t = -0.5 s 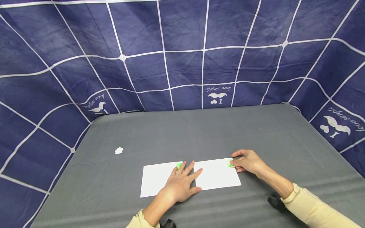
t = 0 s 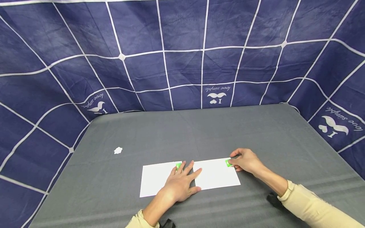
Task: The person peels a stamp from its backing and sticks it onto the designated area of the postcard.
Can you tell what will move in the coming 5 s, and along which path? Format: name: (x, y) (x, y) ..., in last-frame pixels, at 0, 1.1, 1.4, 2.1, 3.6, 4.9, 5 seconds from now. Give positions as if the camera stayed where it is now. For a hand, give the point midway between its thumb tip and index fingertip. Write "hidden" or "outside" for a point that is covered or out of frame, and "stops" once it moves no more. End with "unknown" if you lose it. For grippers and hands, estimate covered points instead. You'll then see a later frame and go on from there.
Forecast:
right hand: (229, 162) (229, 162) (229, 162) (229, 162) (230, 157) (225, 156) (225, 157)

